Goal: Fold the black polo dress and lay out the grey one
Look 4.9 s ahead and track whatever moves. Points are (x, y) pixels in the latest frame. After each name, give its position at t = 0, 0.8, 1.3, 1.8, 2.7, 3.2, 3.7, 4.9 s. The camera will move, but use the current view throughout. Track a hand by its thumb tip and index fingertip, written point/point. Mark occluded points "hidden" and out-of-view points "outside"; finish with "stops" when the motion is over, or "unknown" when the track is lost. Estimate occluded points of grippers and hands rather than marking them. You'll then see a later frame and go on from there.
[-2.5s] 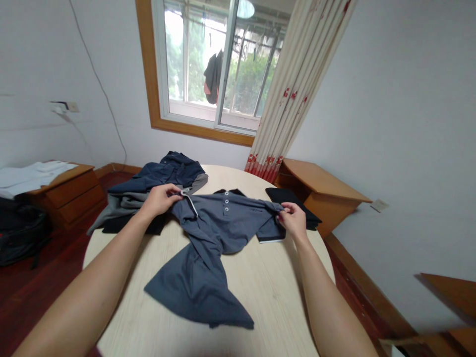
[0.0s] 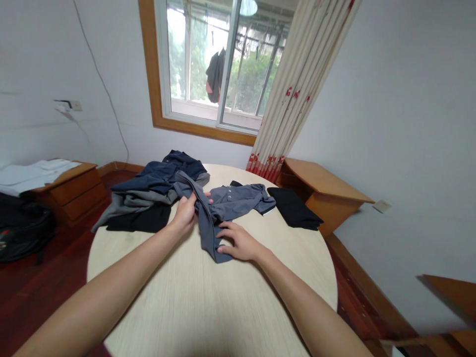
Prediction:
grey polo dress with black collar: (214, 212) (236, 209) (227, 271) (224, 274) (221, 284) (220, 278) (220, 274) (220, 286)
left hand: (202, 187)/(204, 193) (210, 201)/(205, 193) (209, 214)/(208, 210) (194, 237)/(188, 234) (209, 217)/(209, 215) (202, 211)/(207, 212) (209, 220)/(211, 201) (208, 207)/(207, 200)
right hand: (217, 253)/(215, 238) (294, 201)/(288, 202) (271, 214)/(271, 216) (266, 221)/(267, 219) (259, 219)/(256, 212) (271, 215)/(268, 213) (262, 216)/(261, 208) (245, 219)/(245, 216)

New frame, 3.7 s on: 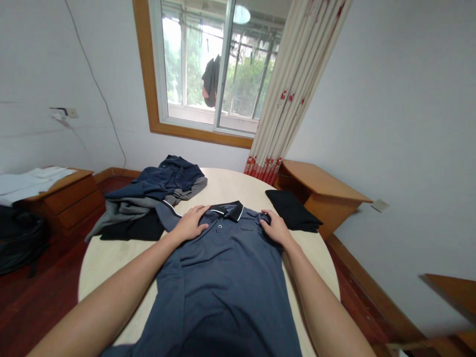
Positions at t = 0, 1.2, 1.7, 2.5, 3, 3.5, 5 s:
grey polo dress with black collar: (219, 282) (220, 295) (220, 297) (220, 305) (221, 304) (220, 300) (227, 270)
left hand: (208, 225)/(209, 206) (206, 212)/(205, 205) (206, 216)/(205, 216) (211, 217)/(217, 216) (217, 223)/(217, 209) (203, 213)/(206, 212) (197, 196)/(201, 188)
right hand: (261, 220)/(260, 212) (244, 223)/(244, 221) (247, 224)/(246, 222) (240, 235)/(242, 220) (245, 228)/(245, 223) (259, 221)/(257, 215) (270, 199)/(272, 191)

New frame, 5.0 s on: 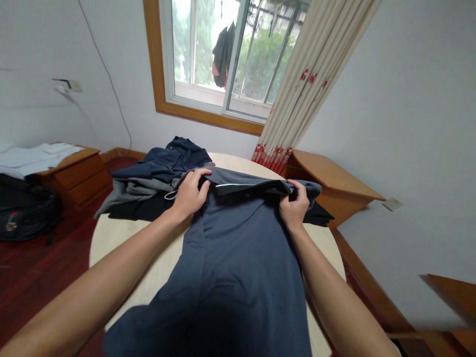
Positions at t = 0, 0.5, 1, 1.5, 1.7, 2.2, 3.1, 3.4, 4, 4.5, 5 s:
grey polo dress with black collar: (234, 256) (228, 242) (228, 238) (229, 237) (227, 241) (224, 250) (224, 250) (228, 258) (229, 241) (231, 243) (229, 238)
left hand: (207, 180)/(211, 172) (221, 189)/(221, 181) (209, 239)/(203, 237) (198, 275)/(192, 260) (186, 286)/(181, 271) (198, 264)/(198, 261) (199, 235)/(198, 216) (201, 240)/(198, 224) (183, 184)/(178, 182) (173, 160)/(170, 156) (225, 190)/(222, 184)
right hand: (284, 189)/(286, 180) (245, 198)/(249, 184) (257, 236)/(257, 223) (252, 247)/(252, 232) (256, 251)/(256, 235) (253, 244)/(254, 233) unknown

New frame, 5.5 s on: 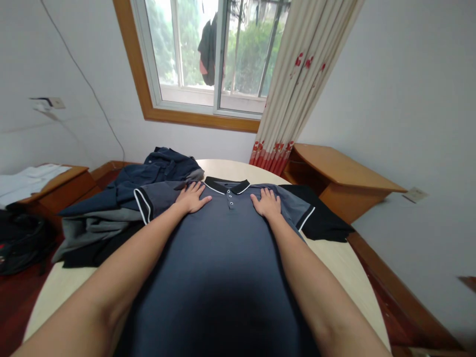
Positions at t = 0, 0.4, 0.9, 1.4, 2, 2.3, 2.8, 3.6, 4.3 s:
grey polo dress with black collar: (223, 260) (224, 272) (221, 288) (224, 288) (223, 287) (221, 279) (223, 279) (224, 275) (228, 287)
left hand: (211, 196)/(205, 186) (223, 220)/(219, 207) (182, 214)/(178, 199) (152, 193)/(144, 191) (192, 181)/(187, 187) (187, 194)/(183, 194) (190, 194)/(186, 193) (192, 186)/(187, 183) (206, 222)/(204, 205)
right hand: (252, 194)/(262, 190) (227, 214)/(233, 204) (241, 229)/(245, 216) (240, 234)/(242, 221) (240, 236)/(241, 222) (240, 236)/(242, 223) (241, 253)/(240, 239) stops

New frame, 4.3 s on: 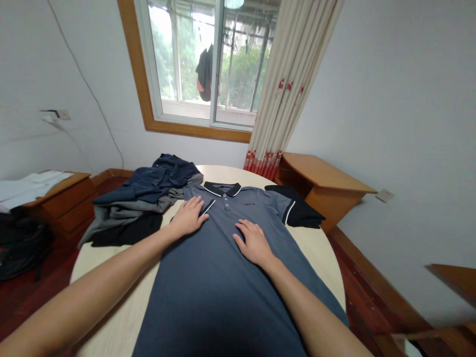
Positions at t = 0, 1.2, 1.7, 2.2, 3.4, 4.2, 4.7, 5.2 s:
grey polo dress with black collar: (225, 264) (225, 245) (225, 242) (226, 245) (230, 258) (230, 255) (228, 250) (228, 250)
left hand: (206, 213)/(204, 200) (204, 222)/(194, 208) (204, 222)/(190, 207) (207, 226)/(197, 210) (205, 224)/(198, 210) unknown
right hand: (234, 234)/(234, 225) (191, 186)/(192, 180) (189, 186)/(186, 180) (184, 192)/(187, 185) (283, 203)/(294, 203) (252, 194)/(255, 192) (252, 195)/(256, 193) (247, 189)/(252, 186)

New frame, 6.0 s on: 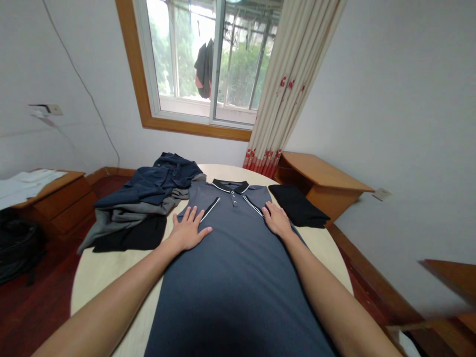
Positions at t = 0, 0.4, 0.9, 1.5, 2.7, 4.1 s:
grey polo dress with black collar: (234, 263) (235, 273) (242, 281) (239, 284) (266, 285) (256, 258)
left hand: (211, 227)/(203, 210) (212, 237)/(210, 219) (234, 317)/(230, 276) (193, 329)/(189, 289) outside/(274, 342) (218, 189)/(216, 191)
right hand: (264, 208)/(265, 204) (267, 213)/(267, 207) (266, 242)/(263, 232) (281, 249)/(283, 244) (226, 241)/(222, 235) (228, 270)/(222, 274)

